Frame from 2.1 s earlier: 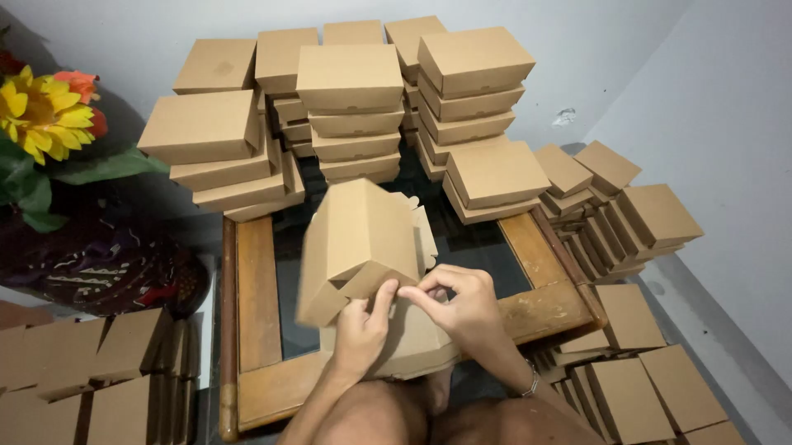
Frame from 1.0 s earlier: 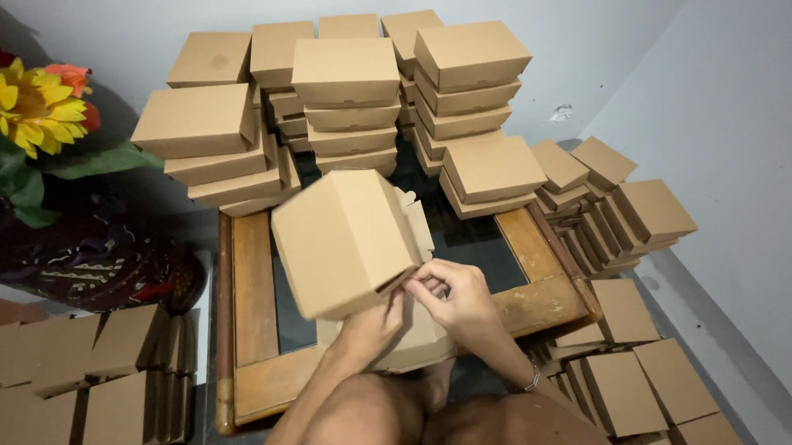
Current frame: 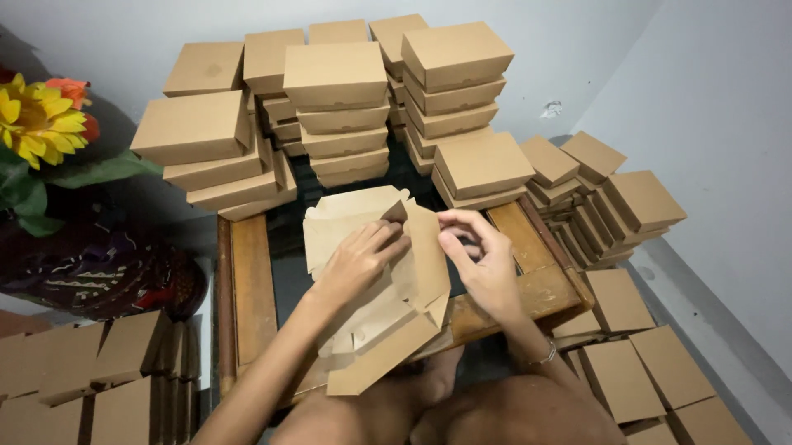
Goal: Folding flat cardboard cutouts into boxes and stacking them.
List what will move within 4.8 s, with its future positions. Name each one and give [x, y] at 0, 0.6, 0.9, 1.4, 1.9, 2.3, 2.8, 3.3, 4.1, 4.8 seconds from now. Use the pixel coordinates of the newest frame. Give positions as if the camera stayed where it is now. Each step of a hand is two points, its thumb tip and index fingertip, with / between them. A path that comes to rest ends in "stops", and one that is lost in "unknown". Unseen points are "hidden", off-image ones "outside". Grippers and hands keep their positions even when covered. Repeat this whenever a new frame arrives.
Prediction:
left hand: [388, 246]/[407, 240] [396, 276]/[403, 275] [405, 269]/[402, 274] [398, 264]/[406, 264] [398, 265]/[405, 261] [404, 251]/[413, 247] [412, 206]/[429, 220] [402, 225]/[414, 221] [404, 222]/[421, 231] [401, 216]/[420, 221]
right hand: [443, 233]/[439, 213] [391, 226]/[389, 217] [392, 233]/[390, 214] [407, 232]/[409, 207] [408, 231]/[408, 209] [408, 220]/[401, 212] [409, 219]/[410, 192] [403, 232]/[408, 196] [403, 235]/[427, 196] [402, 227]/[412, 187]

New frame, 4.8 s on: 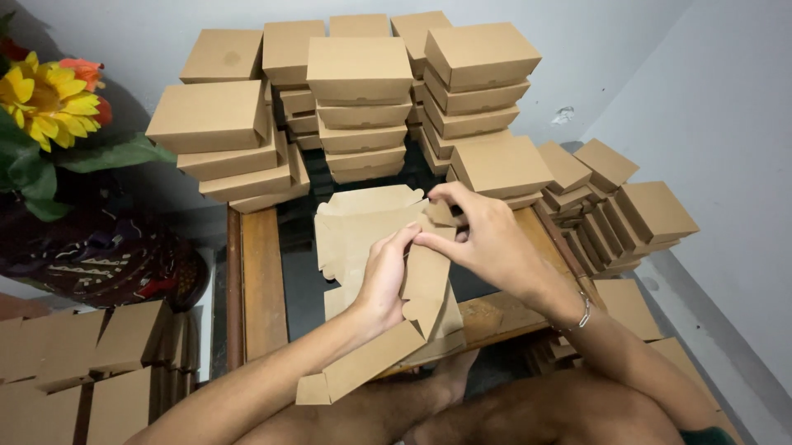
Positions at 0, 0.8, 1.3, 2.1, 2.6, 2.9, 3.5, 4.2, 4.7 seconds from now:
partly folded brown cardboard box: [406, 303] [413, 301] [417, 297] [434, 297] [442, 294] [441, 294] [438, 299] [424, 293] [433, 287]
left hand: [418, 225]/[436, 231] [411, 200]/[433, 221] [418, 218]/[429, 229] [423, 224]/[441, 232] [439, 232]/[424, 226] [441, 237]/[445, 225] [437, 222]/[431, 219] [422, 221]/[419, 220] [421, 230]/[432, 214]
right hand: [420, 237]/[432, 196] [413, 240]/[405, 201] [429, 234]/[436, 221] [424, 243]/[448, 233] [436, 240]/[447, 225] [434, 241]/[439, 226] [429, 244]/[433, 235] [423, 232]/[422, 206] [433, 217]/[428, 196]

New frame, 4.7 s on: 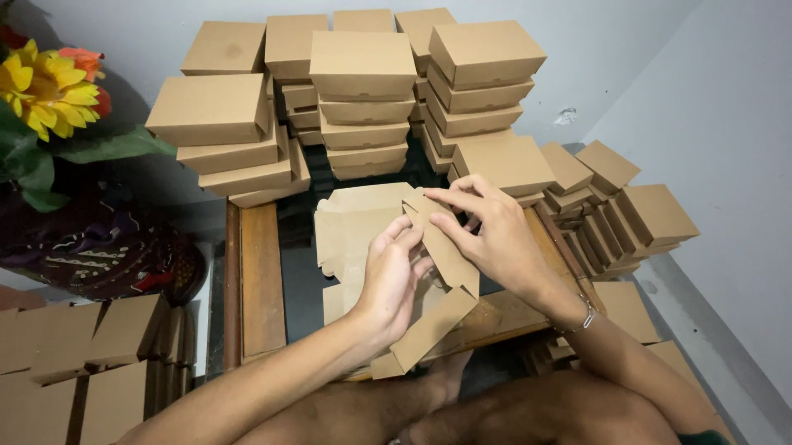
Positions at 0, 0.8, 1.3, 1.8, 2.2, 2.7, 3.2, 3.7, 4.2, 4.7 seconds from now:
partly folded brown cardboard box: [433, 284] [423, 259] [386, 207] [436, 236] [442, 251] [441, 251] [442, 250] [443, 254] [436, 259] [430, 278]
left hand: [422, 227]/[433, 211] [436, 222]/[440, 214] [441, 229]/[454, 222] [440, 223]/[458, 210] [434, 228]/[437, 219] [434, 226]/[438, 219] [437, 225]/[442, 218] [440, 228]/[442, 223] [442, 219]/[450, 195] [427, 226]/[429, 202]
right hand: [434, 214]/[430, 193] [434, 212]/[431, 196] [428, 225]/[444, 203] [440, 215]/[453, 208] [447, 207]/[457, 203] [448, 207]/[458, 205] [450, 204]/[461, 202] [450, 203]/[463, 200] [459, 199]/[457, 175] [449, 214]/[456, 188]

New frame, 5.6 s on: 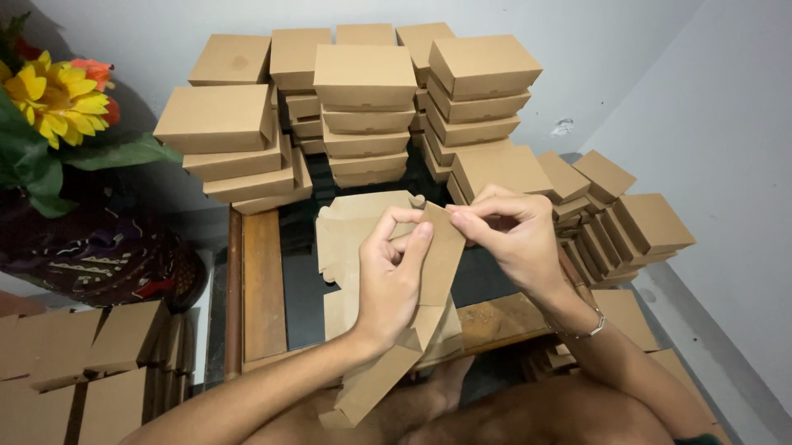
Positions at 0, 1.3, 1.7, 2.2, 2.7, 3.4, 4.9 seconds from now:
partly folded brown cardboard box: [418, 303] [418, 302] [426, 283] [425, 281] [427, 289] [419, 278] [407, 257]
left hand: [427, 228]/[432, 222] [421, 224]/[422, 214] [412, 215]/[391, 182] [408, 219]/[371, 179] [417, 223]/[373, 184] [420, 226]/[379, 200] [411, 219]/[367, 178]
right hand: [452, 215]/[450, 217] [444, 215]/[440, 199] [437, 221]/[441, 179] [433, 276]/[432, 213] [432, 302]/[430, 204] [435, 265]/[451, 237] [433, 236]/[432, 213]

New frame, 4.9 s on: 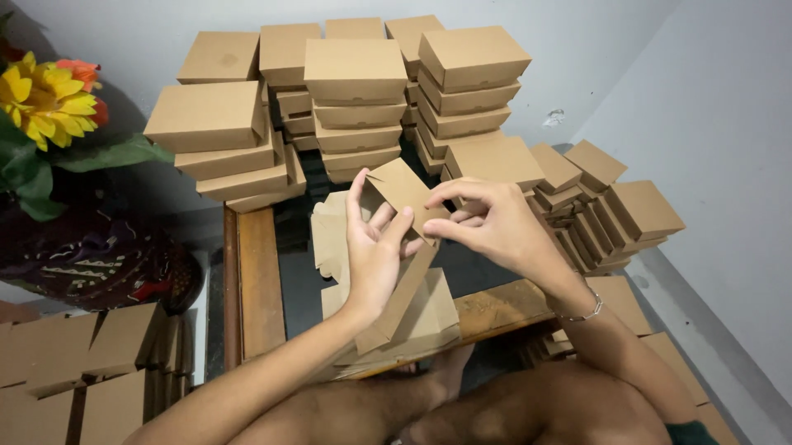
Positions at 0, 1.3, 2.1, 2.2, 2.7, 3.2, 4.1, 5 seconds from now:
partly folded brown cardboard box: [403, 250] [413, 265] [413, 269] [413, 268] [408, 262] [408, 260] [406, 264] [391, 235]
left hand: [407, 212]/[362, 173] [430, 218]/[429, 214] [423, 232]/[422, 222] [422, 231]/[420, 219] [416, 228]/[413, 211] [418, 225]/[410, 205] [406, 202]/[408, 205] [418, 213]/[423, 202]
right hand: [428, 227]/[427, 205] [443, 231]/[452, 223] [441, 243]/[449, 235] [440, 243]/[449, 232] [435, 238]/[452, 228] [434, 231]/[452, 228] [445, 207]/[440, 204] [444, 220]/[444, 202]

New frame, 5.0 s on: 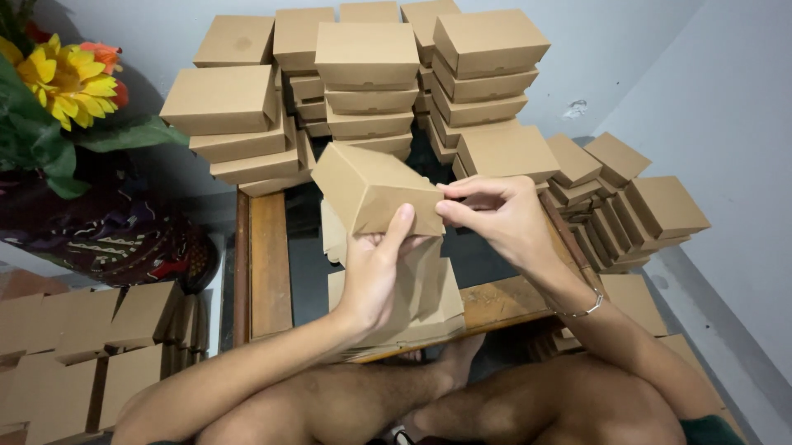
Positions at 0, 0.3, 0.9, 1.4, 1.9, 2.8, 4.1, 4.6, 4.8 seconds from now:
partly folded brown cardboard box: [384, 222] [360, 183] [371, 181] [366, 190] [394, 214] [409, 239] [396, 237] [401, 224] [403, 219]
left hand: [410, 201]/[417, 190] [422, 220]/[399, 183] [433, 225]/[420, 190] [436, 235]/[432, 225] [426, 255]/[427, 258] [426, 257]/[445, 244] [431, 219]/[443, 226] [434, 224]/[444, 230] [434, 231]/[439, 233]
right hand: [439, 209]/[440, 191] [441, 203]/[441, 192] [444, 211]/[451, 206] [451, 206]/[450, 197] [473, 174]/[465, 154] [451, 197]/[437, 194] [430, 232]/[426, 214] [434, 232]/[436, 205] [432, 232]/[439, 204]

